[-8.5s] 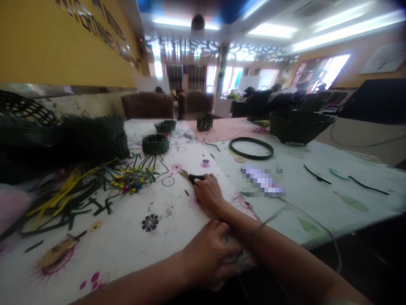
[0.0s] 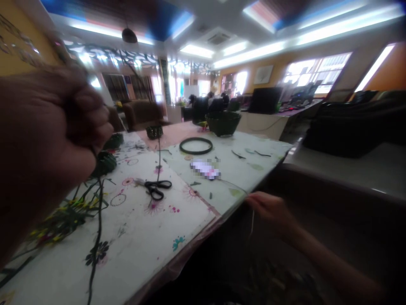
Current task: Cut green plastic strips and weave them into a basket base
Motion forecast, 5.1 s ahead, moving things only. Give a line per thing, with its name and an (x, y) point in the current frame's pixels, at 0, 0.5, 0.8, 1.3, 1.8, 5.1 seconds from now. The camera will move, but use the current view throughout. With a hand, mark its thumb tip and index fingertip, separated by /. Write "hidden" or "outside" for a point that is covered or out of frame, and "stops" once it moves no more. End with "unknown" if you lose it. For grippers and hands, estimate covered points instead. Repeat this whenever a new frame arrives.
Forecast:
black-handled scissors: (153, 187) (153, 187) (153, 187) (153, 187) (153, 187) (144, 189)
long green plastic strip: hidden hidden (84, 212) (173, 174) (169, 157) hidden
thin green plastic strip: hidden hidden hidden hidden (159, 145) (135, 168)

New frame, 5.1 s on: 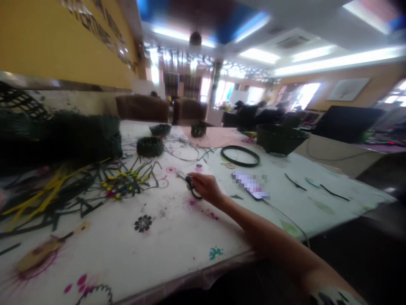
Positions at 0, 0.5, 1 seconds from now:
green and yellow woven basket base: (125, 182) (125, 182) (124, 190)
right hand: (192, 179)/(187, 176) (162, 187)/(160, 179) (155, 191)/(154, 197)

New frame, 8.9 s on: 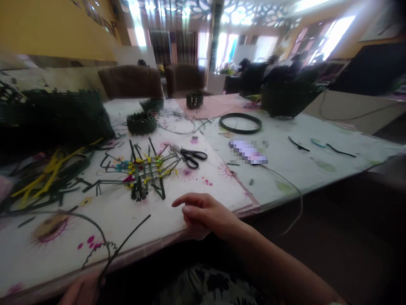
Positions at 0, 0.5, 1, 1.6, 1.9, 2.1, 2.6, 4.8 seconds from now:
long green plastic strip: hidden (151, 256) (165, 231) (149, 248) (159, 252) (169, 243) (176, 241) (213, 261)
right hand: (180, 208)/(172, 207) (165, 215)/(155, 225) (162, 233)/(161, 249) (160, 247)/(144, 264) (161, 243)/(146, 252) (165, 242)/(147, 254) (176, 229)/(170, 253) unknown

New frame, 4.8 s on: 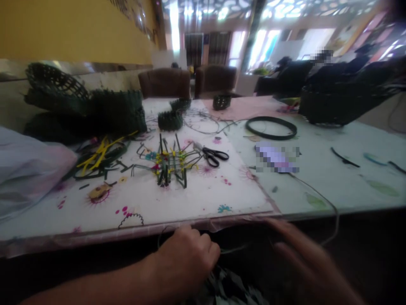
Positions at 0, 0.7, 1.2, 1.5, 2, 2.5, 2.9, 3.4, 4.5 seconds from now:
long green plastic strip: (225, 251) (201, 228) (201, 220) (193, 217) (195, 216) (194, 211) (193, 217) (193, 221) (199, 160)
green and yellow woven basket base: (169, 163) (169, 163) (169, 163) (169, 163) (169, 163) (169, 163) (169, 163) (169, 163) (170, 147)
left hand: (206, 256)/(207, 262) (185, 230)/(176, 234) (186, 223)/(183, 235) (188, 217)/(184, 229) (187, 216)/(185, 225) (186, 208)/(187, 216) (190, 214)/(187, 228) (190, 219)/(189, 228) (180, 163)/(177, 155)

